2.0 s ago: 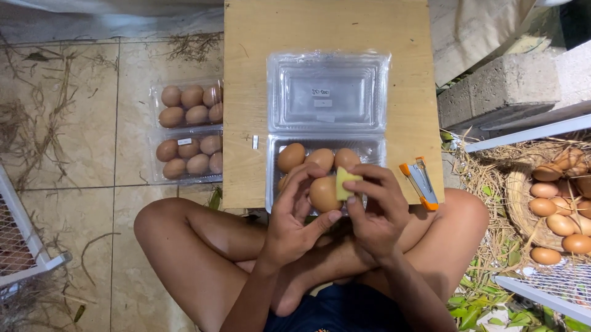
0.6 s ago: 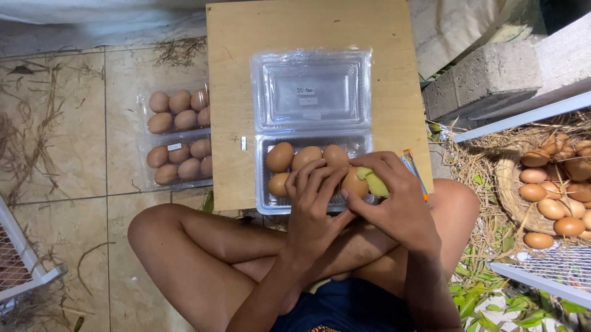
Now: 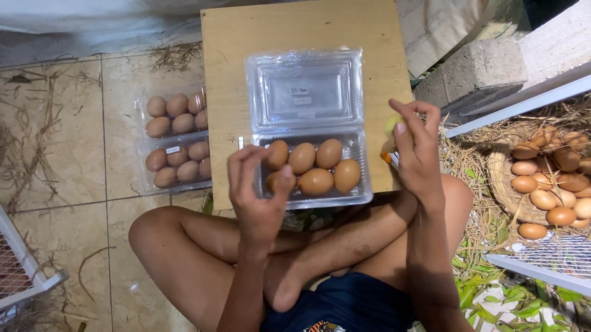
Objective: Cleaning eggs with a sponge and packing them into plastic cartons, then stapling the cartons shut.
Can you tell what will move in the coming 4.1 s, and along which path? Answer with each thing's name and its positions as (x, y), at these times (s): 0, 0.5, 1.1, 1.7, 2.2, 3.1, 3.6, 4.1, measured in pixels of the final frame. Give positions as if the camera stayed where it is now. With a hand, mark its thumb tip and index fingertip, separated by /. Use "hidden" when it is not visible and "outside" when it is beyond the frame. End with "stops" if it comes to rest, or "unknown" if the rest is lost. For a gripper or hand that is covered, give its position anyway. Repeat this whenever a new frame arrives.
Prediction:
left hand: (289, 166)/(272, 151) (263, 137)/(247, 118) (268, 162)/(250, 145) (303, 202)/(300, 195) (299, 206)/(303, 200) (293, 187)/(298, 190) (290, 185)/(296, 181) (278, 189)/(242, 184)
right hand: (403, 123)/(393, 102) (348, 108)/(364, 85) (367, 118)/(362, 109) (357, 189)/(340, 180) (362, 188)/(343, 185) (346, 191)/(339, 187) (312, 192)/(307, 179) (308, 189)/(305, 182)

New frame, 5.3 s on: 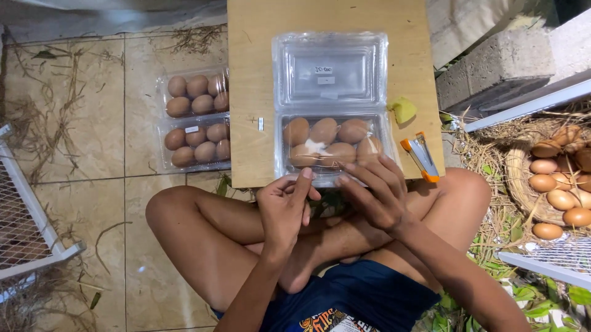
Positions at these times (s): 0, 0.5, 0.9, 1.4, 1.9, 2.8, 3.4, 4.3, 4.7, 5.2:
brown egg: (369, 152) (376, 152) (376, 149) (381, 147) (382, 144) (374, 146) (370, 148) (370, 147) (379, 150) (381, 147)
orange and silver stapler: (420, 158) (420, 158) (420, 158) (420, 158) (440, 149) (364, 210) (361, 213) (445, 168) (425, 156) (427, 160)
left hand: (308, 170)/(316, 183) (312, 181)/(321, 190) (326, 188)/(332, 191) (325, 186)/(337, 199) (327, 188)/(340, 199) (337, 194)/(346, 210) (336, 193)/(348, 203) (331, 188)/(341, 218) (328, 189)/(343, 193) (327, 182)/(340, 183)
right hand: (340, 186)/(340, 178) (364, 182)/(348, 191) (360, 182)/(353, 194) (431, 178)/(412, 189) (434, 157)/(431, 144) (365, 196)/(347, 212) (358, 195)/(347, 212) (436, 166)/(447, 152) (414, 151)/(433, 137) (363, 207)/(361, 193)

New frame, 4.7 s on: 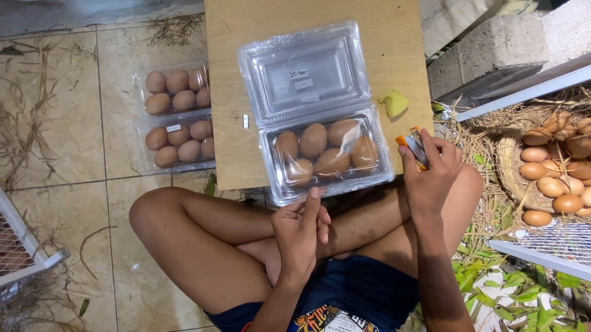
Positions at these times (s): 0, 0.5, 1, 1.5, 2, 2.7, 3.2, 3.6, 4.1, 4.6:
brown egg: (364, 154) (365, 152) (370, 161) (370, 182) (367, 217) (246, 208) (128, 187) (101, 138) hidden hidden
clear plastic carton of eggs: (326, 153) (325, 152) (329, 161) (329, 183) (331, 207) (211, 210) (97, 174) (70, 133) (89, 110) (95, 109)
left hand: (314, 190)/(330, 193) (313, 183)/(327, 183) (314, 192)/(329, 224) (319, 223)/(328, 235) (312, 258)/(314, 239) (82, 307)/(125, 248) (15, 209)/(48, 175) (17, 147)/(23, 135) (58, 121)/(60, 115) (76, 117)/(73, 112)
right hand: (403, 146)/(422, 131) (351, 207)/(349, 192) (407, 171)/(357, 179) (388, 180)/(374, 180) (377, 212)/(367, 168) (229, 213)/(235, 170) (130, 178)/(159, 140) (108, 126)/(112, 101) (102, 107)/(120, 75) (115, 112)/(120, 79)

